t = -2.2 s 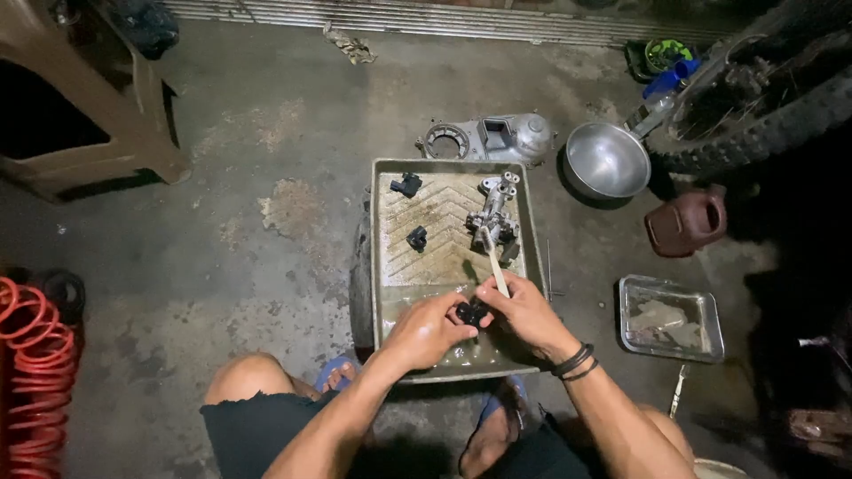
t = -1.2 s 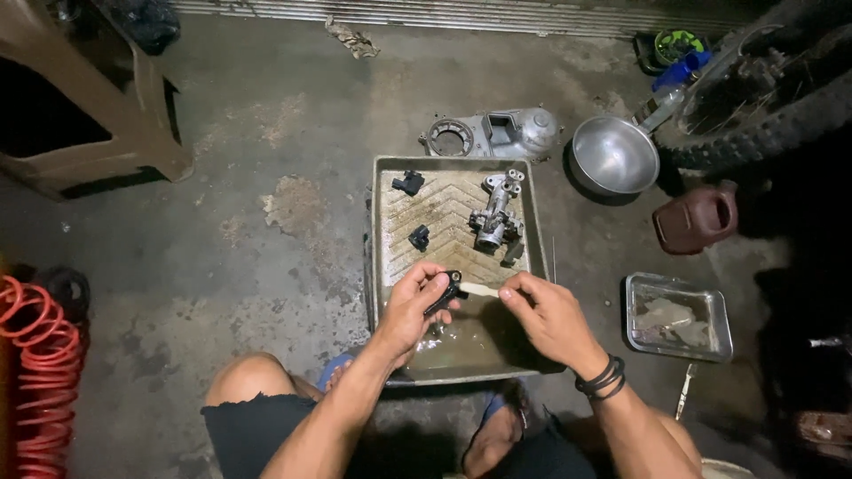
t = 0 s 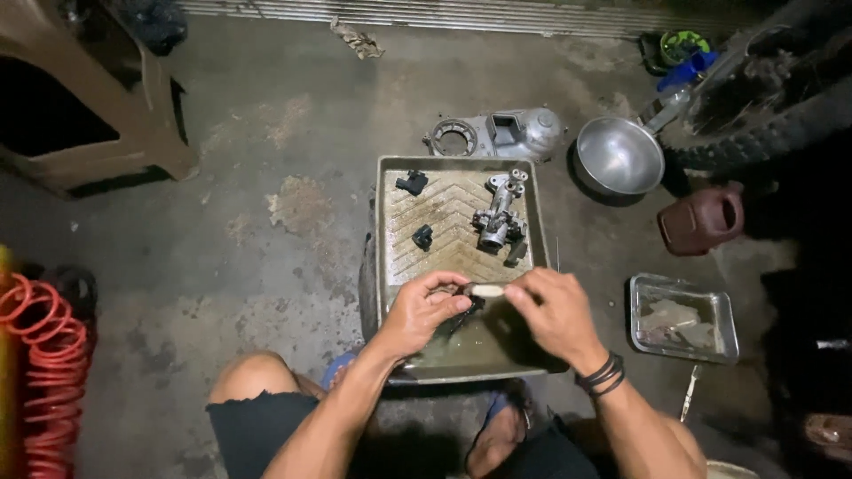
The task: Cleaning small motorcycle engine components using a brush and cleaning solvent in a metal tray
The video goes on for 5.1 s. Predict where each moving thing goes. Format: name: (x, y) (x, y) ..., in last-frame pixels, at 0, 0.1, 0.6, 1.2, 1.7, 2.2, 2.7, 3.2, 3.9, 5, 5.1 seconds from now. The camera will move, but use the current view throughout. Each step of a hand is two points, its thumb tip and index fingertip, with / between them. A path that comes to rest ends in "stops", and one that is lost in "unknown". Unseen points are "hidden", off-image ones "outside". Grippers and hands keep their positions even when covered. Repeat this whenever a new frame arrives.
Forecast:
black fuel injector: (461, 305) (463, 293) (466, 288) (461, 286) (455, 283) (458, 279) (462, 282) (461, 278) (455, 276) (458, 279) (463, 281)
cream-colored cleaning brush: (498, 290) (500, 289) (490, 299) (503, 281) (503, 279) (501, 279) (506, 273) (500, 277) (492, 279) (512, 299) (526, 287)
left hand: (474, 303)/(472, 278) (470, 303)/(466, 267) (462, 303)/(468, 271) (463, 295)/(467, 277) (454, 293)/(462, 278) (454, 295)/(458, 296) (454, 302)/(450, 308) (445, 296)/(449, 303) (442, 292)/(446, 305) (445, 294)/(451, 300) (447, 297)/(457, 303)
right hand: (509, 290)/(513, 301) (512, 290)/(517, 298) (502, 298)/(513, 303) (518, 285)/(527, 285) (516, 279)/(520, 285) (512, 279)/(519, 289) (523, 273)/(528, 279) (518, 280)/(524, 282) (509, 281)/(516, 285) (524, 306)/(526, 300) (522, 305)/(521, 283)

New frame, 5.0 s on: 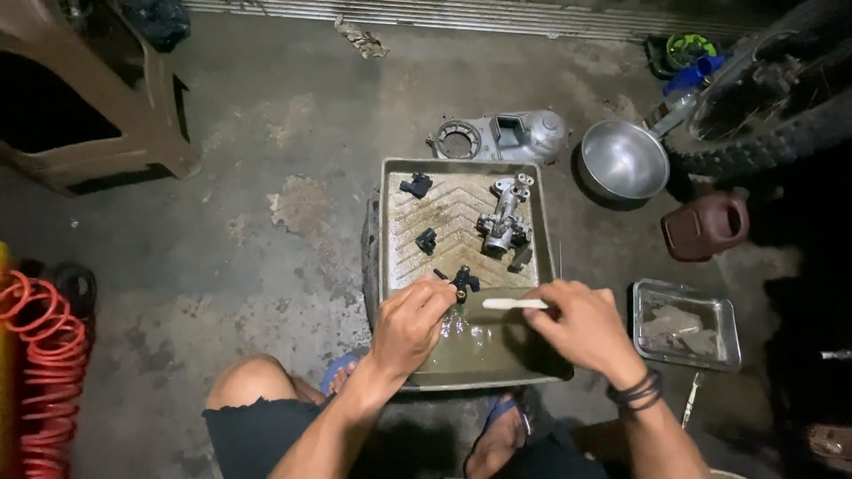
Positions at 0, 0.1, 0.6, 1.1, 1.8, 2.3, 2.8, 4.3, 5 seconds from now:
black fuel injector: (462, 282) (467, 285) (481, 296) (480, 298) (449, 271) (449, 272) (447, 272) (434, 259) (446, 264)
cream-colored cleaning brush: (516, 303) (531, 292) (516, 302) (521, 303) (490, 312) (489, 286) (484, 283) (501, 281) (490, 294)
left hand: (449, 298)/(455, 304) (451, 300)/(460, 306) (466, 314)/(470, 312) (477, 319)/(478, 284) (430, 281)/(445, 267) (439, 284)/(444, 265) (443, 282)/(443, 260) (416, 262)/(426, 254) (440, 271)/(447, 276)
right hand: (529, 311)/(530, 304) (526, 310)/(525, 287) (503, 313)/(496, 294) (494, 307)/(494, 286) (512, 312)/(513, 314) (510, 294)/(516, 297) (501, 290)/(504, 292) (525, 289)/(532, 302) (503, 301)/(500, 302)

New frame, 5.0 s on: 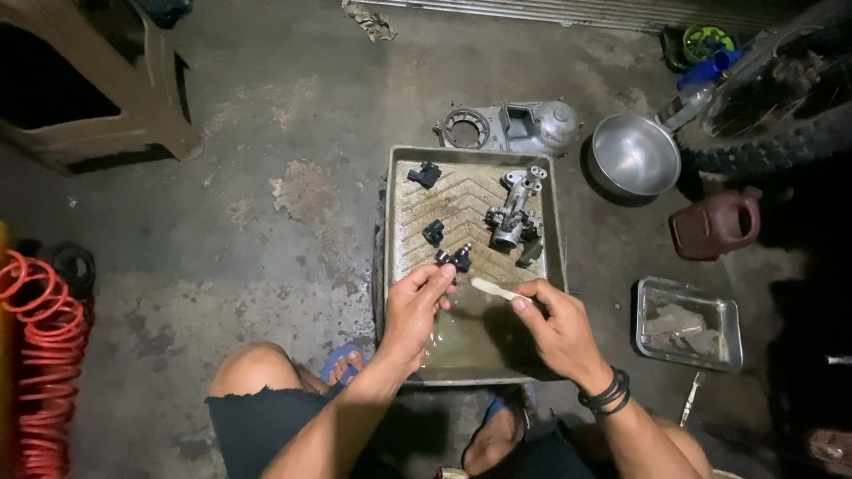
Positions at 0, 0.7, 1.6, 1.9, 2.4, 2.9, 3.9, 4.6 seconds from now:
black fuel injector: (457, 259) (463, 274) (455, 272) (452, 275) (463, 272) (450, 275) stops
cream-colored cleaning brush: (501, 291) (509, 291) (489, 286) (481, 282) (487, 276) (490, 307) (484, 291) (488, 293)
left hand: (451, 267)/(457, 272) (478, 297)/(464, 262) (468, 290)/(458, 274) (468, 288)/(457, 277) (464, 282)/(451, 277) (437, 271)/(444, 281) (437, 276)/(453, 274) (441, 277)/(446, 286)
right hand: (514, 299)/(510, 300) (527, 297)/(522, 298) (504, 290)/(501, 300) (496, 291)/(499, 302) (506, 288)/(504, 304) (506, 310)/(521, 324) (503, 301)/(511, 322) (512, 306)/(513, 330)

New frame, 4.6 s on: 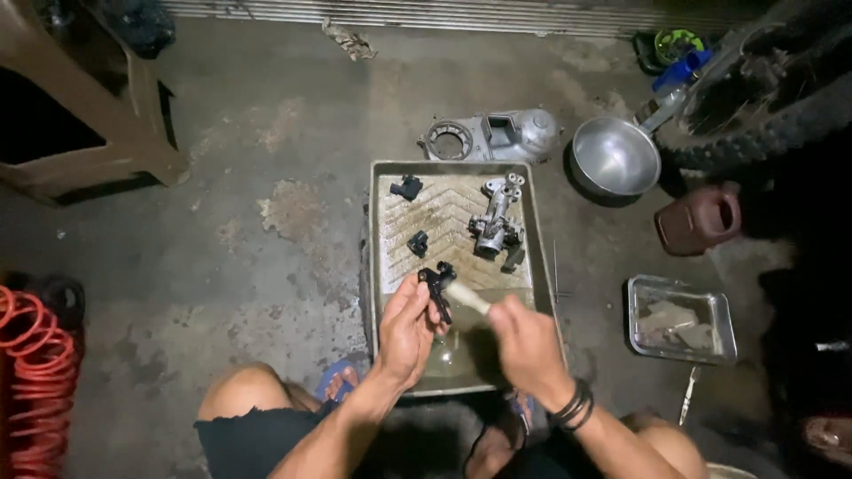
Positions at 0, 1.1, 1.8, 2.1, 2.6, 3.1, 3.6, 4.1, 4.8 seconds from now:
black fuel injector: (437, 285) (456, 296) (435, 282) (432, 281) (438, 288) (464, 307) (468, 312) (472, 314) (473, 325)
cream-colored cleaning brush: (473, 299) (501, 295) (489, 297) (463, 340) (468, 302) (522, 292) (514, 299) (507, 302) (515, 315)
left hand: (424, 287)/(430, 295) (440, 296)/(464, 296) (430, 288)/(441, 268) (426, 288)/(438, 270) (433, 289)/(451, 278) (466, 309)/(477, 295) (465, 315)/(478, 302) (471, 320)/(481, 302) (470, 323)/(489, 318)
right hand: (497, 311)/(500, 335) (473, 303)/(474, 287) (511, 297)/(523, 307) (478, 339)/(494, 343) (487, 306)/(503, 324) (486, 304)/(487, 291) (487, 314)/(496, 314) (487, 315)/(490, 307) (492, 328)/(495, 313)

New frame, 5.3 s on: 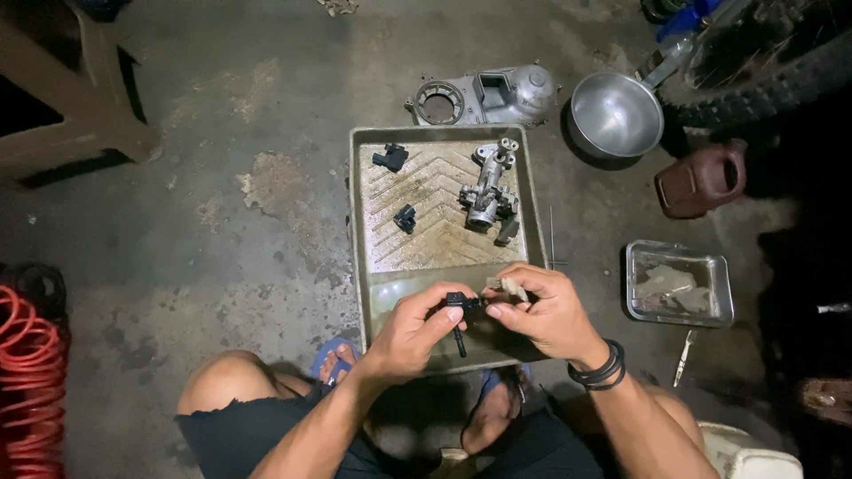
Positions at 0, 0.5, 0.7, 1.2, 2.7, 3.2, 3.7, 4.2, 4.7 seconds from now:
black fuel injector: (461, 306) (444, 291) (427, 284) (427, 283) (430, 295) (428, 292) (424, 271) (432, 283) (428, 277)
cream-colored cleaning brush: (513, 289) (506, 256) (479, 305) (504, 268) (494, 294) (489, 286) (463, 312) (465, 287) (461, 288)
left hand: (454, 307)/(475, 299) (439, 295)/(461, 285) (429, 286)/(441, 275) (431, 285)/(439, 268) (436, 296)/(447, 285) (435, 292)/(448, 276) (432, 280)/(432, 253) (431, 282)/(434, 267) (422, 283)/(429, 266)
right hand: (481, 303)/(502, 303) (528, 254)/(523, 266) (500, 300)/(511, 301) (516, 276)/(525, 288) (497, 289)/(534, 309) (496, 286)/(528, 302) (475, 313)/(500, 312) (479, 289)/(500, 306) (476, 288)/(500, 306)

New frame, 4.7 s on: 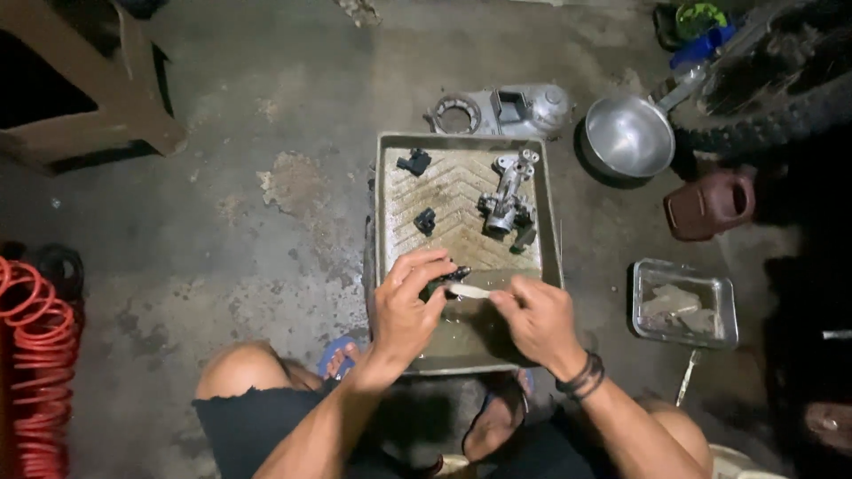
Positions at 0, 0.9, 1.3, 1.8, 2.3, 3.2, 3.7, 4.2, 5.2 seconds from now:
cream-colored cleaning brush: (478, 293) (485, 280) (486, 275) (483, 322) (484, 282) (494, 278) (483, 284) (488, 273) (486, 280)
left hand: (443, 285)/(453, 267) (443, 278)/(453, 268) (444, 277)/(449, 273) (456, 289)/(439, 247) (464, 291)/(452, 252) (448, 287)/(441, 258) (452, 284)/(442, 251) (450, 281)/(434, 250) (450, 290)/(446, 256)
right hand: (493, 294)/(515, 312) (499, 288)/(520, 309) (504, 285)/(519, 302) (497, 317)/(509, 322) (503, 291)/(513, 293) (513, 290)/(526, 295) (505, 296)/(520, 303) (508, 282)/(518, 288) (507, 290)/(518, 294)

